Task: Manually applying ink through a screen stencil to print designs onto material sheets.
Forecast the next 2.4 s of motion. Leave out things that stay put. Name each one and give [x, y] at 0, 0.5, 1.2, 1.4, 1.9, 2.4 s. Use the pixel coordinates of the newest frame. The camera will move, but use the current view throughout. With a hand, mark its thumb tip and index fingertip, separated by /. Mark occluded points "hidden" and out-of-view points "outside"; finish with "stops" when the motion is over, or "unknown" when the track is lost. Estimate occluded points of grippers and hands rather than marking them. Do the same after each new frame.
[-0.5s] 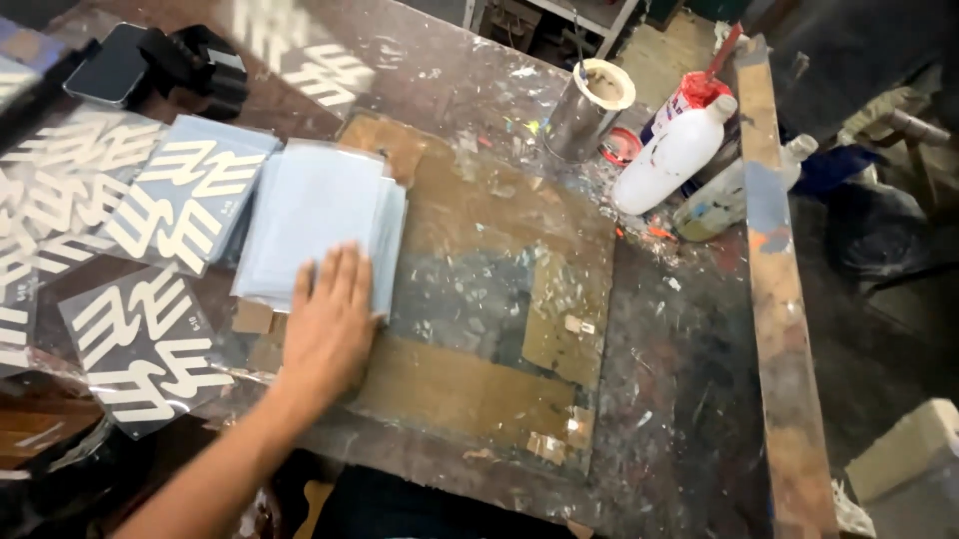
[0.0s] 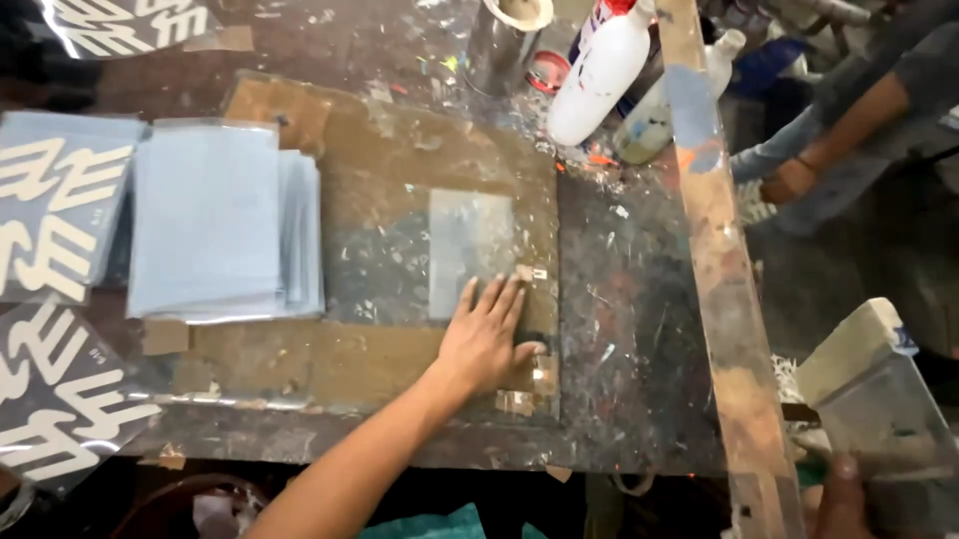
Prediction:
translucent plastic sheet: [470, 255] [497, 311] hidden hidden hidden hidden
wooden screen printing frame: hidden [724, 297] [559, 323] [555, 325] [568, 323] [572, 305]
ink-covered squeegee: hidden [874, 380] [645, 371] [614, 347] [535, 396] [482, 341]
left hand: [540, 347]/[518, 288] [553, 472]/[540, 399] [387, 362]/[387, 341] [391, 365]/[389, 345] [413, 355]/[396, 326] [450, 376]/[459, 342]

